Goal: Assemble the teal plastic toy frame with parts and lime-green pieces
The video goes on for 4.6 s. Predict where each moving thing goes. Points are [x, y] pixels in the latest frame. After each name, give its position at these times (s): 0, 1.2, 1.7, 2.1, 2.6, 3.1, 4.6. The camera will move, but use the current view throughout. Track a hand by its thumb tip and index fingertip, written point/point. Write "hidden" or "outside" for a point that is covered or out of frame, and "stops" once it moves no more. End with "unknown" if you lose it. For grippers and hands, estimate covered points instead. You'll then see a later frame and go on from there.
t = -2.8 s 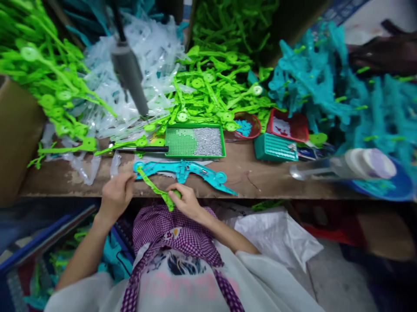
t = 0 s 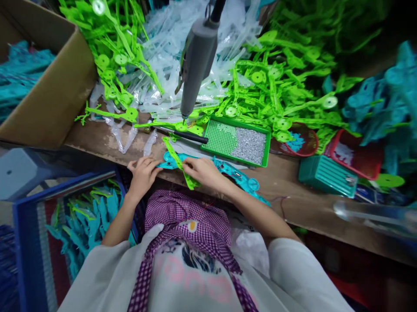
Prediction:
teal plastic toy frame: [214, 168] [212, 166] [214, 168] [214, 165] [215, 173] [212, 173] [205, 167]
lime-green plastic arm with disc end: [180, 165] [160, 151] [162, 147] [157, 148] [162, 150] [157, 145] [157, 145]
left hand: [162, 166]/[163, 161] [161, 170]/[160, 168] [162, 169]/[162, 167] [163, 171]/[162, 168] [161, 173]/[159, 165] [172, 171]/[171, 162] [253, 185]/[255, 186]
right hand: [183, 164]/[182, 168] [169, 166]/[163, 154] [173, 163]/[165, 153] [171, 164]/[162, 154] [173, 166]/[166, 155] [174, 151]/[162, 141] [288, 195]/[292, 191]

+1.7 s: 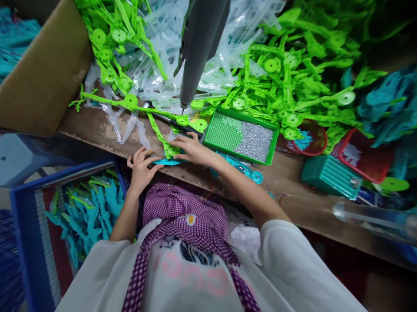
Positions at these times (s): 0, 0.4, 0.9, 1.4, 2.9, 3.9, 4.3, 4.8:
lime-green plastic arm with disc end: hidden hidden hidden hidden [297, 183] [276, 177] [278, 175] [282, 179]
left hand: [161, 162]/[160, 160] [161, 164]/[161, 161] [159, 166]/[157, 158] [171, 164]/[170, 155] [254, 183]/[256, 183] [240, 193]/[241, 196] stops
right hand: [172, 157]/[165, 145] [171, 157]/[161, 146] [173, 159]/[165, 147] [175, 144]/[161, 133] [290, 194]/[293, 191] [251, 195]/[257, 183] stops

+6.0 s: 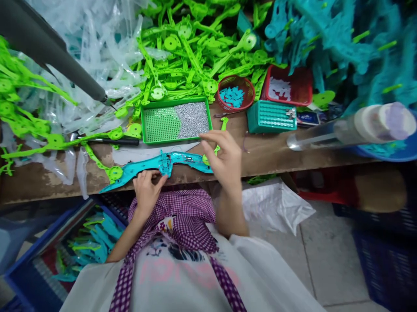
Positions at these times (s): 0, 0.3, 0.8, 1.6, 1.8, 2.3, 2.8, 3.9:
teal plastic toy frame: [165, 163] [165, 162] [166, 164] [169, 165] [175, 165] [147, 175] stops
left hand: [166, 176]/[159, 175] [168, 176]/[163, 181] [143, 159]/[143, 166] [82, 196]/[87, 196] [78, 199]/[84, 196] [80, 188]/[86, 185] [93, 189]/[94, 184] [113, 199]/[119, 198]
right hand: [205, 140]/[198, 135] [182, 149]/[180, 145] [182, 152]/[179, 150] [183, 154]/[181, 153] [187, 154]/[185, 153] [96, 188]/[93, 175] [96, 175]/[104, 178] [113, 193]/[105, 181]

